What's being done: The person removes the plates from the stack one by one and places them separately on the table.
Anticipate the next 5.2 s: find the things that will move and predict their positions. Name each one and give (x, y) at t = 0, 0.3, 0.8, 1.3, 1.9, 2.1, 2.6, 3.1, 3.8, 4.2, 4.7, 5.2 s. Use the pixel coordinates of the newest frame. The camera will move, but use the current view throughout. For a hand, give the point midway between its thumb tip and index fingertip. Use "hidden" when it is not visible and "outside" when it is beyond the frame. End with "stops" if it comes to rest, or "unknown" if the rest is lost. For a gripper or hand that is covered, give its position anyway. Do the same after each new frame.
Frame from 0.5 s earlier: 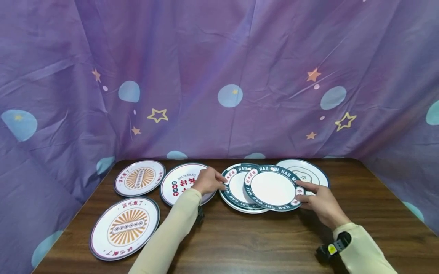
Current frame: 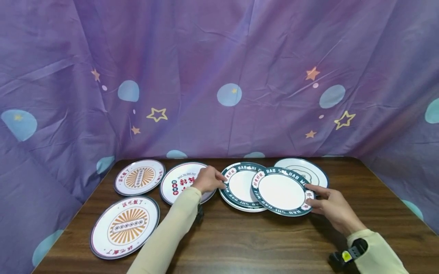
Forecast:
white plate with teal lettered rim: (283, 191) (283, 196) (273, 207) (260, 224) (235, 245) (228, 247) (212, 249) (201, 249) stops
white plate with teal lettered rim: (247, 185) (247, 185) (247, 185) (247, 185) (247, 185) (247, 185) (247, 185) (247, 185) (247, 185) (247, 185) (259, 187) (264, 188)
right hand: (309, 192) (308, 195) (298, 199) (283, 208) (258, 221) (252, 223) (238, 230) (229, 234) (236, 222) (266, 190) (282, 187) (287, 186)

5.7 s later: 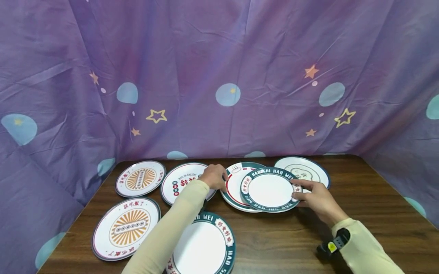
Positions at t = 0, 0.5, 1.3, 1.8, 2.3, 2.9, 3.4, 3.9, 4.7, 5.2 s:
white plate with teal lettered rim: (272, 190) (278, 195) (282, 224) (285, 250) (282, 255) (277, 253) stops
teal-rimmed plate with red ring: (250, 185) (250, 185) (250, 185) (250, 185) (250, 185) (250, 185) (250, 185) (254, 186) (263, 188) (274, 190)
right hand: (295, 187) (303, 193) (302, 209) (302, 228) (296, 233) (289, 223) (293, 191) (282, 191) (289, 190) (303, 189)

